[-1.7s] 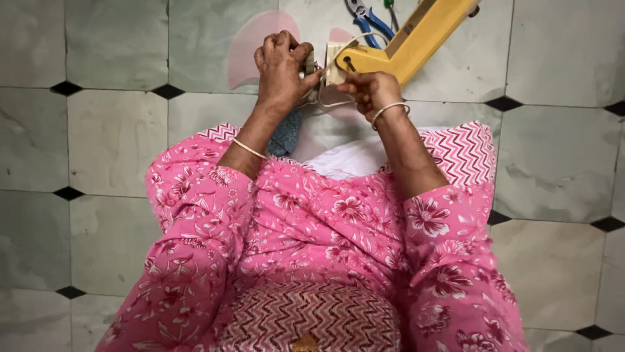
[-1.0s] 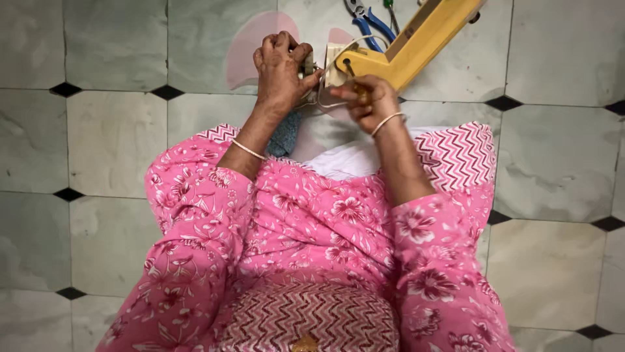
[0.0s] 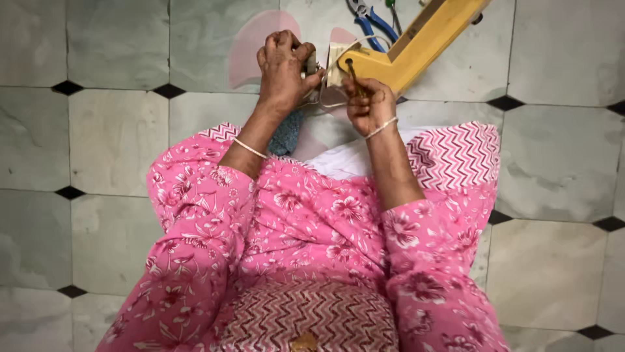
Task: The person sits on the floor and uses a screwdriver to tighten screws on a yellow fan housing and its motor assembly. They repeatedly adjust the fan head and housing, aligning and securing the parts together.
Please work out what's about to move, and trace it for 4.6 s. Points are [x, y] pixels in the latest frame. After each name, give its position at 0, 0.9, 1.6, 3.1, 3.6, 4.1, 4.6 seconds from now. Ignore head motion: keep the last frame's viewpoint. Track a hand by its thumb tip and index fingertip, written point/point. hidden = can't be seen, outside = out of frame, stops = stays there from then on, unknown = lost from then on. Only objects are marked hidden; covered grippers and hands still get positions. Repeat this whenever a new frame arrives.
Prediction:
yellow fan with exposed motor and pink blades: [371, 64] [372, 61] [372, 57] [370, 57] [369, 53] [370, 55] [373, 51]
yellow-handled screwdriver: [355, 82] [359, 86] [348, 60] [354, 73] [351, 64] [360, 79] [350, 62]
right hand: [364, 79]/[358, 82] [364, 74]/[356, 69] [340, 71]/[343, 65] [364, 65]/[357, 68] [357, 61]/[354, 72] [366, 61]/[358, 65] [347, 78]/[355, 75]

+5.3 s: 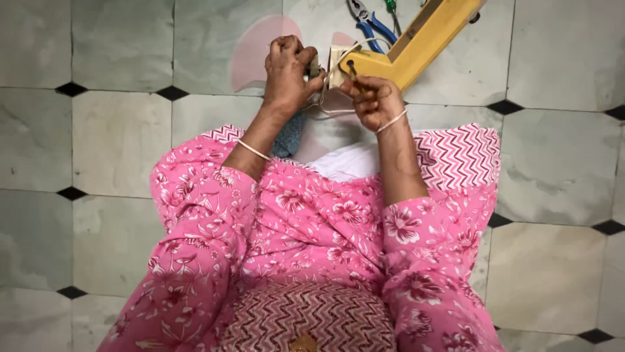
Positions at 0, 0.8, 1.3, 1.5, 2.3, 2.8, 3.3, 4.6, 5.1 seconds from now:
yellow fan with exposed motor and pink blades: [372, 66] [373, 63] [399, 59] [379, 56] [376, 56] [381, 44] [378, 49] [376, 89] [369, 79]
yellow-handled screwdriver: [356, 79] [358, 93] [381, 79] [390, 74] [428, 52] hidden hidden hidden hidden
left hand: [323, 78]/[315, 54] [323, 75]/[313, 52] [324, 80]/[316, 52] [326, 76]/[313, 51] [354, 2]/[338, 14] [337, 42]/[335, 41] [333, 60]/[335, 49] [366, 122]/[349, 81] [336, 104]/[328, 74]
right hand: [363, 78]/[358, 81] [359, 81]/[354, 78] [350, 69]/[352, 69] [339, 79]/[348, 76] [407, 54]/[417, 36] [403, 55]/[420, 25] [411, 54]/[424, 31] [447, 85]/[441, 82] [409, 84]/[419, 65]

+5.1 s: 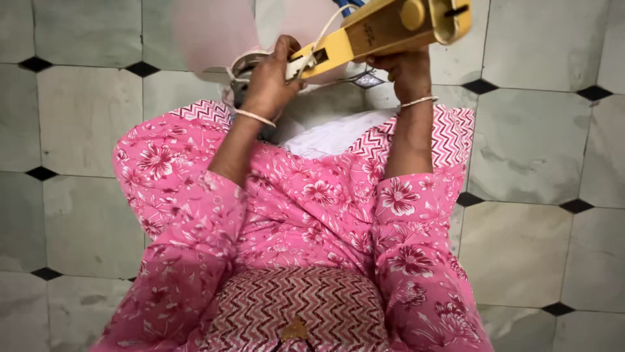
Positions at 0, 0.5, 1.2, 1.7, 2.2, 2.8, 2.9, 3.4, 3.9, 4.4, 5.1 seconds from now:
yellow fan with exposed motor and pink blades: [333, 52] [331, 62] [330, 59] [323, 33] [323, 33] [323, 33] [323, 33] [323, 33] [323, 33] [323, 33] outside
yellow-handled screwdriver: hidden hidden [430, 40] [361, 30] [312, 50] [311, 52] [310, 50] [308, 43] [308, 39] [311, 30] [306, 9]
left hand: [304, 79]/[294, 46] [311, 45]/[302, 35] [307, 5]/outside [256, 53]/[255, 37] [301, 78]/[303, 73] [304, 50]/[307, 53] [303, 48]/[309, 51] [306, 46]/[316, 53] [306, 45]/[314, 52] [278, 40]/[301, 51] outside
right hand: [379, 59]/[389, 40] [367, 70]/[378, 58] [430, 36]/[448, 36] [371, 33]/[372, 17] [314, 73]/[313, 56] [312, 81]/[307, 62] [311, 80]/[306, 62] [315, 84]/[304, 64] [306, 74]/[307, 57] [310, 45]/[319, 23] [308, 21]/[313, 2]

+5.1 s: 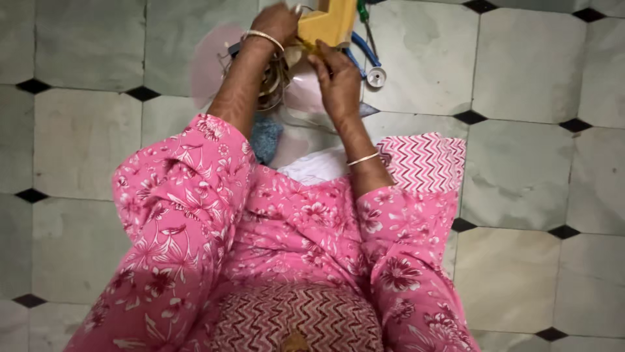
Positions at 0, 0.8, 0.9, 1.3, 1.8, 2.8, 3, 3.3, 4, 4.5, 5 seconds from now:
yellow fan with exposed motor and pink blades: [323, 26] [313, 123] [312, 114] [324, 99] [324, 98] [323, 100] [322, 99] [321, 102] [320, 105] [316, 111] [316, 109]
yellow-handled screwdriver: [311, 47] [317, 105] [295, 106] [300, 112] [303, 103] [298, 99] [303, 101] [297, 103] [300, 102] [289, 107] [295, 103]
left hand: outside/[289, 13] [283, 84]/[283, 85] [285, 100]/[290, 107] [302, 121]/[301, 122] [296, 110]/[300, 120] [292, 109]/[290, 95] [297, 113]/[297, 106] [295, 109]/[293, 122] [301, 114]/[300, 109] [289, 107]/[282, 98] [291, 111]/[291, 103]
right hand: [312, 58]/[317, 41] [321, 107]/[324, 99] [311, 116]/[313, 99] [322, 100]/[338, 75] [318, 110]/[341, 88] [316, 115]/[340, 94] [316, 116]/[340, 96] [314, 119]/[338, 106] [315, 121]/[338, 109] [309, 129]/[334, 116] [309, 127]/[334, 116]

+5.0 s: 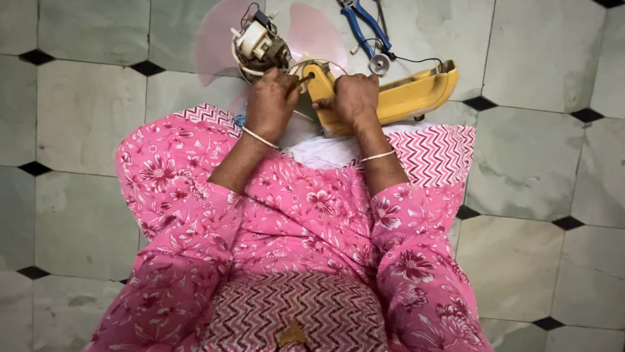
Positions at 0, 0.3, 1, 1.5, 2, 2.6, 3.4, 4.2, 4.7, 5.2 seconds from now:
left hand: [297, 89]/[297, 81] [299, 83]/[293, 83] [293, 87]/[292, 83] [287, 79]/[286, 87] [289, 86]/[291, 88] [296, 84]/[298, 88] [296, 88]/[302, 95] [297, 93]/[290, 91] [299, 83]/[301, 95] [292, 95]/[291, 90]

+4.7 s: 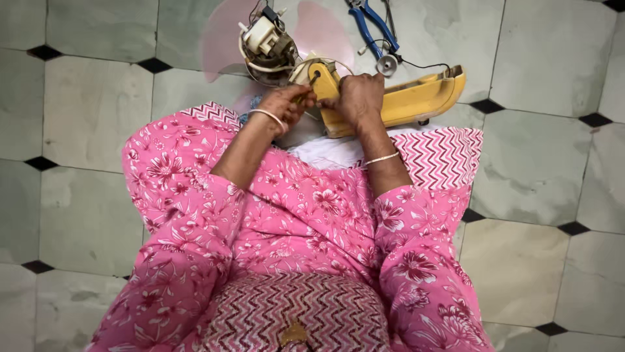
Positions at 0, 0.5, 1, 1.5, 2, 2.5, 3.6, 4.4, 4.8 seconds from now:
yellow fan with exposed motor and pink blades: [327, 89] [326, 89] [325, 92] [335, 97] [340, 89] [334, 96] [328, 104] [277, 132] [287, 124]
yellow-handled screwdriver: [305, 92] [305, 84] [303, 83] [300, 87] [305, 91] [310, 94] [283, 98] [229, 115] [236, 115]
left hand: [306, 83]/[308, 95] [300, 95]/[298, 91] [305, 88]/[300, 86] [297, 85]/[297, 90] [305, 89]/[302, 96] [308, 97]/[305, 97] [302, 102]/[287, 106] [223, 92]/[228, 87] [236, 101]/[232, 86]
right hand: [320, 107]/[345, 99] [317, 109]/[346, 97] [316, 110]/[344, 99] [353, 33]/[364, 41] [341, 59]/[342, 58] [330, 62]/[329, 63] [409, 110]/[471, 61] [239, 235]/[210, 200] [244, 238]/[229, 196]

